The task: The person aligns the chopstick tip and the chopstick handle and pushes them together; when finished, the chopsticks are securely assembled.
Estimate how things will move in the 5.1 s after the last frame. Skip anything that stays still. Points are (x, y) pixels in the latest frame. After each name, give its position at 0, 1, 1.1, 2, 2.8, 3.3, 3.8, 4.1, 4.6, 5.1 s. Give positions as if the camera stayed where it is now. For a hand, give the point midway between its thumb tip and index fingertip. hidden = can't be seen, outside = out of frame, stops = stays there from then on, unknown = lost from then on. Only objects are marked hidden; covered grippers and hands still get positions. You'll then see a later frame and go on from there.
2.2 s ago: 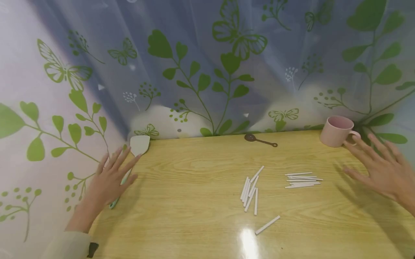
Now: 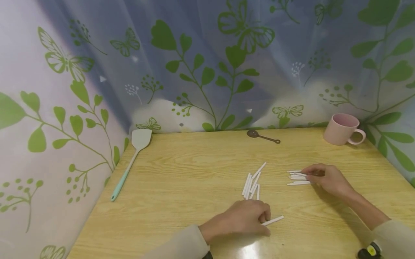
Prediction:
white chopstick handle: (271, 222) (243, 192) (236, 186) (212, 159) (214, 154) (217, 155) (217, 157) stops
white chopstick tip: (303, 175) (304, 166) (301, 166) (273, 157) (252, 153) stops
left hand: (266, 222) (240, 191) (234, 186) (214, 159) (221, 154) (224, 155) (225, 157) (227, 158) stops
right hand: (299, 173) (296, 164) (293, 164) (263, 155) (241, 153) stops

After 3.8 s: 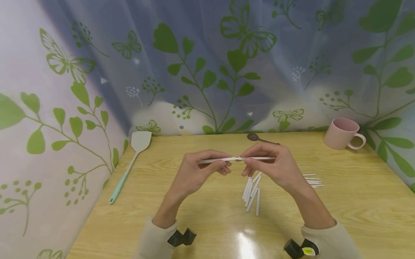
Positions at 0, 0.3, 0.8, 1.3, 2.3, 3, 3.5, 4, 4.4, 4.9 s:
white chopstick handle: (217, 160) (219, 162) (219, 162) (220, 162) (222, 164) (219, 165) (217, 173) (215, 189) (215, 192) (208, 191)
white chopstick tip: (256, 158) (256, 161) (257, 158) (256, 159) (257, 160) (254, 161) (239, 158) (230, 163) (225, 165) (217, 168)
left hand: (226, 160) (228, 161) (228, 162) (229, 161) (232, 163) (226, 160) (217, 169) (218, 177) (217, 181) (210, 179)
right hand: (243, 158) (243, 159) (245, 157) (243, 158) (241, 161) (242, 159) (233, 158) (227, 153) (221, 155) (216, 158)

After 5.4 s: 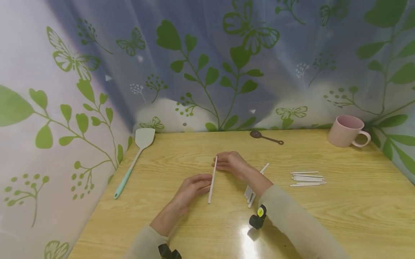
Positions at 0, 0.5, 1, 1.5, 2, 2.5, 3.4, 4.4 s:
white chopstick handle: (260, 199) (260, 199) (260, 199) (260, 199) (260, 199) (260, 199) (264, 202) (273, 207)
left hand: (210, 176) (209, 176) (209, 173) (226, 170) (250, 175) (261, 186) (269, 188) (275, 196)
right hand: (218, 155) (217, 154) (222, 153) (244, 152) (273, 158) (298, 165) (305, 175) (297, 184)

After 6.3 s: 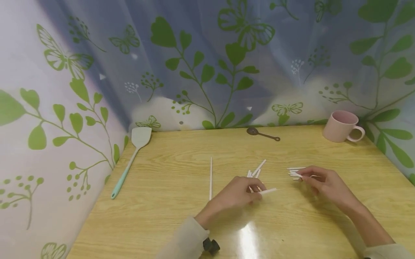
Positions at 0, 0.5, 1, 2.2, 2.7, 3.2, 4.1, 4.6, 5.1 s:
white chopstick handle: (263, 192) (236, 180) (224, 171) (221, 164) (219, 164) (218, 164) (220, 165) stops
white chopstick tip: (305, 177) (301, 168) (283, 166) (255, 161) (253, 163) stops
left hand: (261, 190) (240, 179) (229, 169) (228, 162) (227, 162) (226, 162) (228, 162) (230, 164) (231, 165)
right hand: (295, 173) (291, 165) (272, 163) (245, 159) (242, 161) (241, 162) (242, 161) (241, 162) (240, 163)

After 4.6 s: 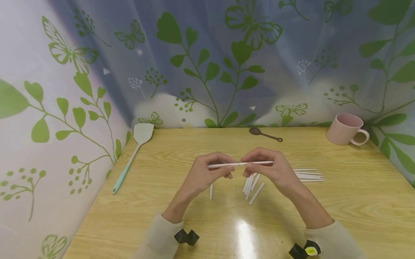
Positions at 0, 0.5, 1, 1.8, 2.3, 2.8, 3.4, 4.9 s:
white chopstick handle: (224, 165) (224, 166) (225, 167) (227, 168) (228, 167) (221, 182) (222, 185) (219, 185)
white chopstick tip: (257, 163) (256, 165) (256, 165) (258, 165) (257, 156) (240, 157) (230, 160) (220, 163)
left hand: (233, 164) (234, 165) (234, 166) (235, 165) (230, 162) (227, 171) (223, 178) (218, 176)
right hand: (243, 162) (243, 163) (242, 165) (244, 164) (246, 157) (236, 150) (228, 153) (222, 152)

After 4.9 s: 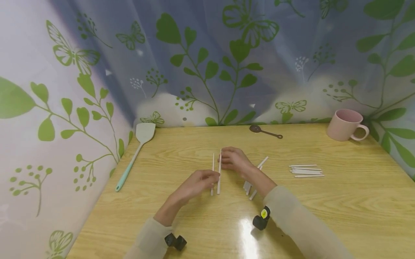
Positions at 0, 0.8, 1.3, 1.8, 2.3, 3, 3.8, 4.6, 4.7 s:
white chopstick handle: (254, 193) (254, 193) (254, 193) (254, 193) (263, 190) (269, 201) (264, 183) (238, 155) (235, 153)
white chopstick tip: (309, 176) (309, 176) (309, 176) (308, 176) (307, 176) (305, 179) (312, 180) (277, 155) (273, 152)
left hand: (218, 173) (221, 173) (240, 171) (258, 177) (268, 183) (265, 196) (260, 182) (240, 154) (239, 152)
right hand: (222, 150) (225, 153) (249, 150) (281, 156) (302, 164) (303, 175) (302, 177) (267, 153) (264, 149)

